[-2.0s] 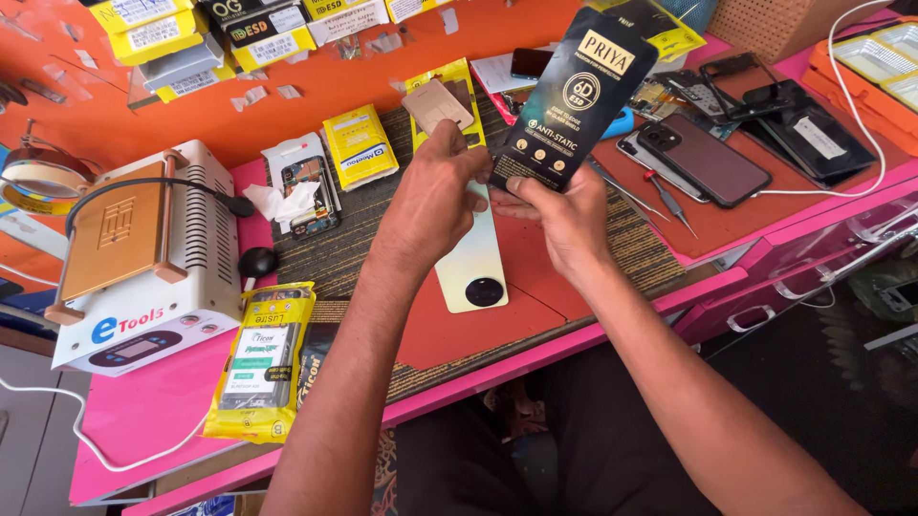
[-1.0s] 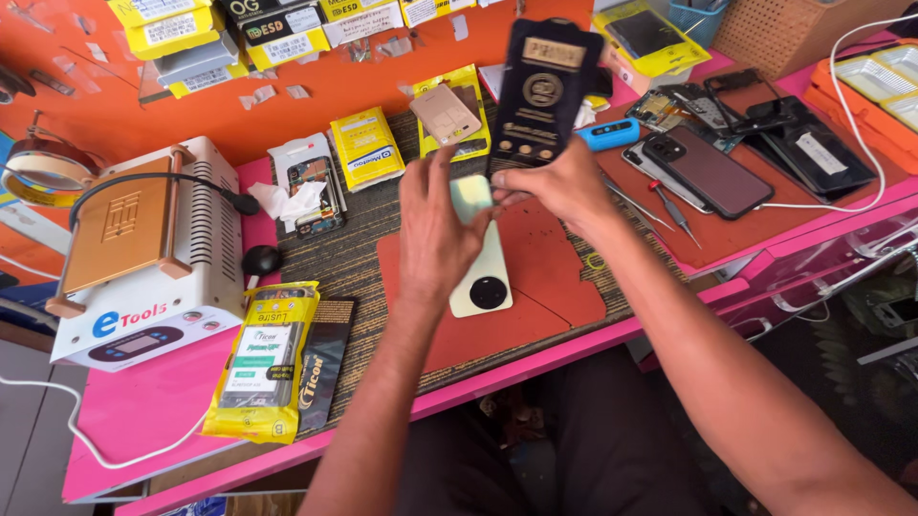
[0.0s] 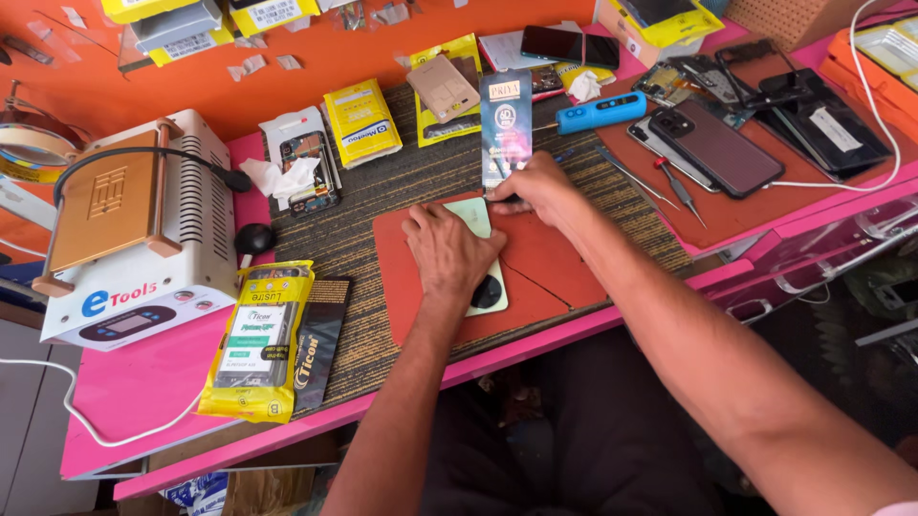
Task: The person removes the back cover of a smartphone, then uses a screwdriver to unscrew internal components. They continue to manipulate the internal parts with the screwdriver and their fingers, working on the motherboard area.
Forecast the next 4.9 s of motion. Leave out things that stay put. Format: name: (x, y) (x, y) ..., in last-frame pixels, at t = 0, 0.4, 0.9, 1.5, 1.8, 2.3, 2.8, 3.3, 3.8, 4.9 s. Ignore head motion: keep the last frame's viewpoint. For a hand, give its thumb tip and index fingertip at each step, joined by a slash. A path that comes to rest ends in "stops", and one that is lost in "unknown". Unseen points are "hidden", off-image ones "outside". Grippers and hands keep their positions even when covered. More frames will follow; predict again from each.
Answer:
smartphone body: (475, 257) (474, 258) (448, 252) (440, 254) (445, 240) (452, 230) (443, 229) (444, 244) stops
mint phone back cover with grey inside: (475, 257) (474, 258) (448, 249) (440, 250) (447, 231) (453, 221) (445, 220) (444, 244) stops
black Priya screen protector card: (505, 132) (500, 130) (528, 160) (491, 151) (506, 112) (506, 112) (506, 112) (550, 192) (539, 188) (498, 169)
large red mat piece: (452, 287) (452, 287) (425, 285) (429, 287) (427, 281) stops
small red mat piece: (552, 255) (552, 255) (540, 277) (542, 277) (531, 243) (531, 243) (520, 215) (532, 229) stops
left hand: (493, 235)/(433, 215) (495, 237)/(438, 218) (478, 249)/(443, 205) (479, 249)/(458, 196) (479, 218)/(443, 174) (482, 199)/(447, 170) (476, 201)/(444, 168) (488, 259)/(472, 198) (486, 257)/(470, 202) (476, 273)/(420, 236)
right hand: (492, 192)/(489, 178) (491, 192)/(489, 181) (502, 220)/(505, 214) (486, 211)/(499, 212) (539, 257)/(587, 235) (531, 221)/(545, 198) (521, 294)/(497, 266) (535, 210)/(532, 203) (508, 237)/(510, 219) (505, 214)/(501, 195)

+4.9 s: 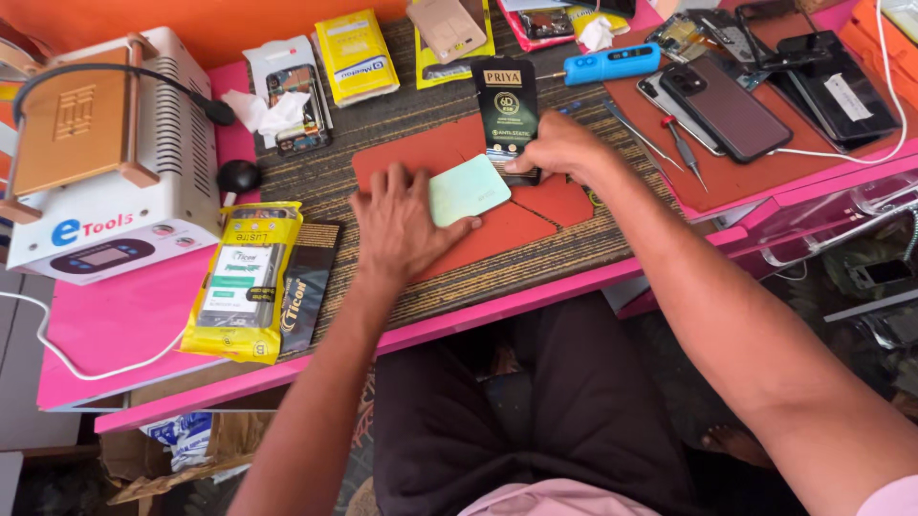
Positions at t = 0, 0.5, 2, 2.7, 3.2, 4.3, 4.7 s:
smartphone body: (445, 201) (456, 197) (460, 196) (469, 194) (466, 204) (452, 195) (455, 193)
mint phone back cover with grey inside: (445, 201) (456, 197) (460, 196) (469, 194) (466, 204) (452, 195) (455, 193)
black Priya screen protector card: (506, 119) (481, 112) (438, 112) (429, 73) (523, 91) (546, 106) (550, 110)
left hand: (478, 226)/(422, 185) (475, 232)/(444, 175) (400, 169)/(396, 165) (500, 180)/(401, 154) (504, 215)/(474, 123) (472, 217)/(451, 199) (473, 198)/(449, 190)
right hand: (511, 168)/(507, 149) (505, 164)/(509, 144) (466, 170)/(474, 151) (439, 142)/(454, 129) (509, 146)/(512, 137) (526, 147)/(523, 148) (523, 149)/(522, 148)

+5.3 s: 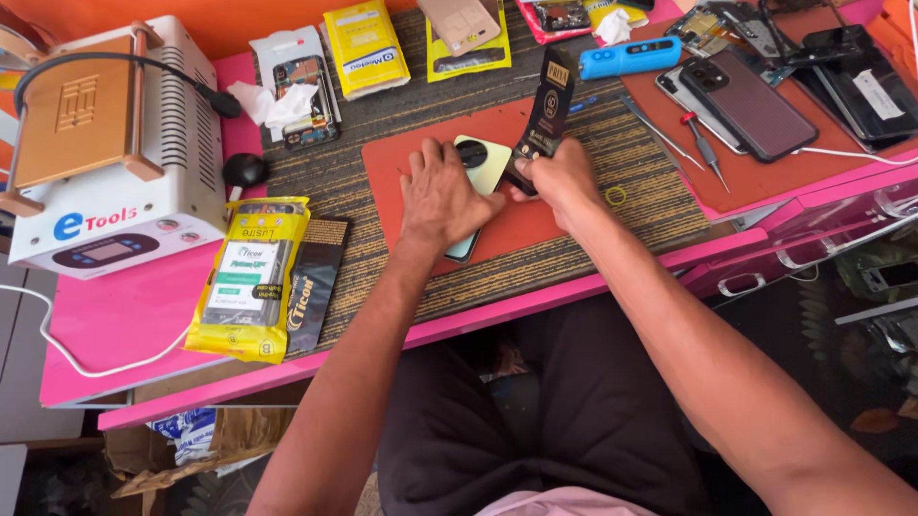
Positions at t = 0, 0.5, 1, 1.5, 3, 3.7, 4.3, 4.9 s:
black Priya screen protector card: (546, 115) (529, 107) (523, 110) (517, 96) (552, 117) (562, 125) stops
left hand: (501, 199)/(448, 151) (494, 201)/(444, 154) (501, 194)/(445, 157) (495, 195)/(444, 151) (461, 188)/(455, 181) (483, 172)/(476, 169) stops
right hand: (519, 161)/(518, 163) (514, 153)/(512, 149) (505, 151)/(511, 139) (505, 142)/(510, 132) (557, 110)/(594, 67) (499, 176)/(488, 157) (500, 173)/(488, 163) (498, 175)/(488, 165)

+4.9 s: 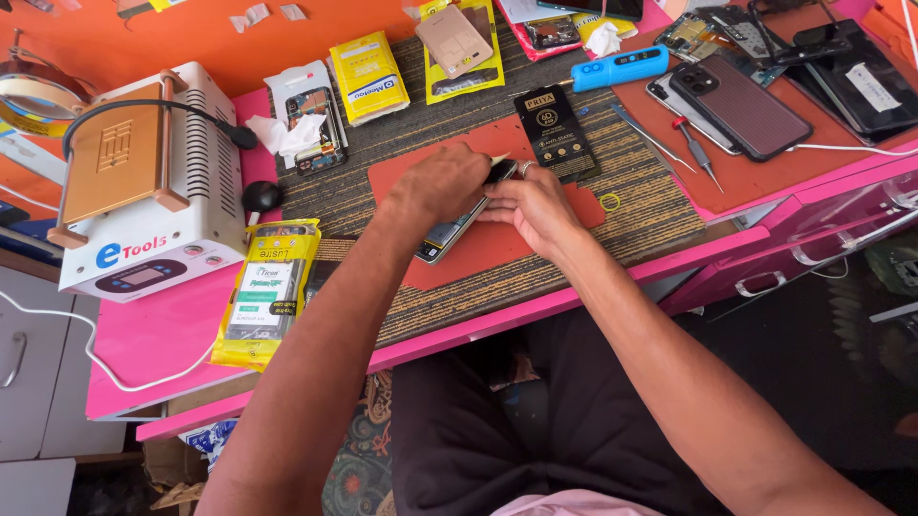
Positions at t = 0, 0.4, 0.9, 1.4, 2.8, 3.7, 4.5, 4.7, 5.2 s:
mint phone back cover with grey inside: (460, 198) (464, 203) (468, 200) (472, 194) (462, 198) (449, 183) (435, 178) (432, 176) (410, 183)
left hand: (478, 181)/(474, 181) (510, 207)/(464, 167) (500, 219)/(469, 162) (481, 189)/(471, 166) (486, 181)/(481, 163) (463, 173)/(466, 154) (453, 164)/(455, 141) (450, 161)/(449, 137) (422, 164)/(429, 144)
right hand: (495, 183)/(485, 174) (502, 194)/(496, 157) (502, 195)/(499, 155) (501, 185)/(498, 159) (499, 184)/(492, 165) stops

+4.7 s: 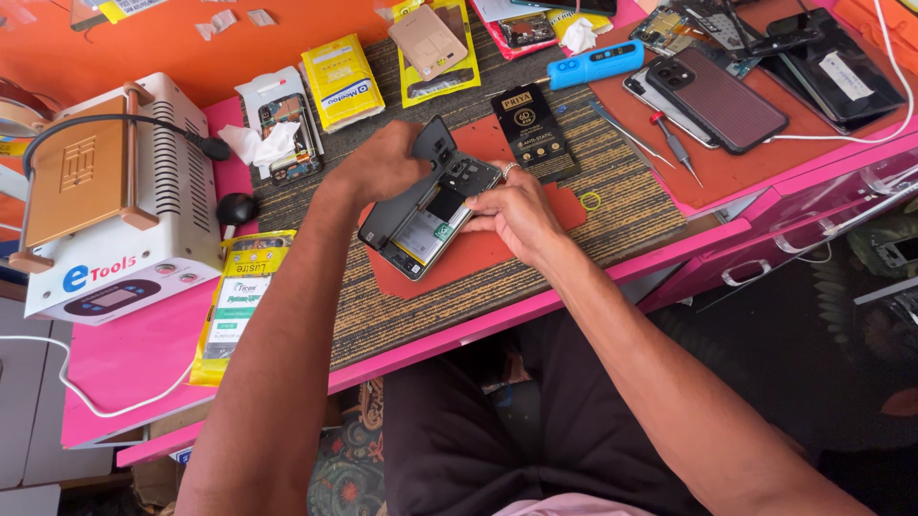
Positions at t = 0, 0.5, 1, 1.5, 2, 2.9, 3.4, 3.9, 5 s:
smartphone body: (438, 216) (441, 224) (451, 218) (457, 195) (430, 219) (444, 190) stops
mint phone back cover with grey inside: (406, 183) (382, 192) (390, 205) (317, 162) (314, 189) (298, 182) stops
red and black screwdriver: (676, 146) (676, 146) (676, 146) (676, 146) (676, 146) (484, 102) (470, 117) (469, 136) (434, 135)
left hand: (424, 168)/(422, 143) (395, 171)/(402, 150) (397, 182)/(414, 159) (301, 149)/(269, 126) (295, 168)/(250, 120) (465, 219)/(443, 162) (463, 221)/(441, 162) (464, 220)/(441, 162) (454, 179)/(440, 140)
right hand: (477, 199)/(471, 167) (475, 203)/(467, 171) (486, 199)/(474, 171) (491, 191)/(499, 158) (511, 190)/(532, 189) (495, 105)/(495, 101) (478, 109)/(486, 103) (478, 131)/(475, 118) (451, 136)/(458, 118)

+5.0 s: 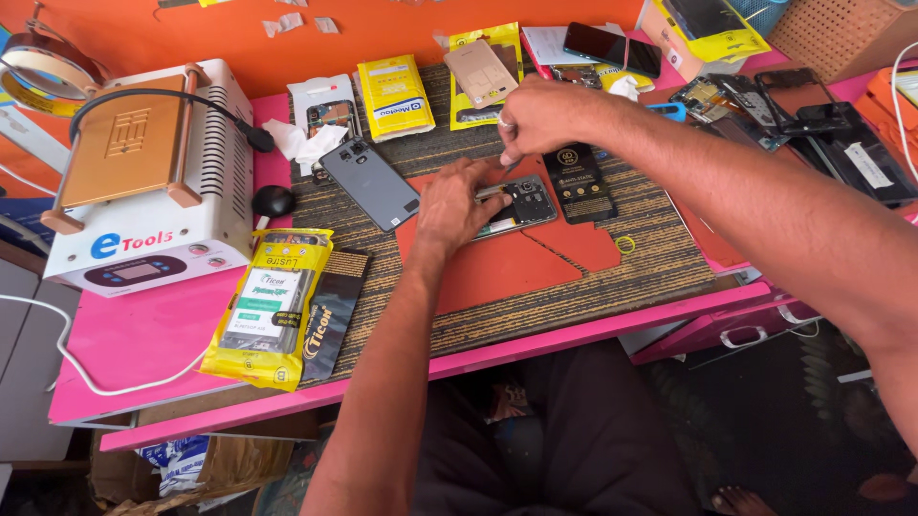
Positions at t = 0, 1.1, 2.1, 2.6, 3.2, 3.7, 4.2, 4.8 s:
red and black screwdriver: (509, 161) (520, 172) (511, 167) (535, 171) (526, 175) (518, 178) (525, 159) hidden
left hand: (507, 203)/(499, 165) (507, 207)/(497, 185) (499, 194)/(491, 189) (463, 176)/(457, 171) (438, 164)/(445, 157) (497, 190)/(503, 180) (513, 185)/(513, 174) (447, 176)/(462, 163)
right hand: (510, 164)/(518, 148) (524, 177)/(539, 141) (513, 173)/(527, 159) (536, 175)/(555, 160) (547, 169)/(553, 161) (523, 184)/(555, 152) (530, 166)/(550, 151) (546, 171)/(564, 152)

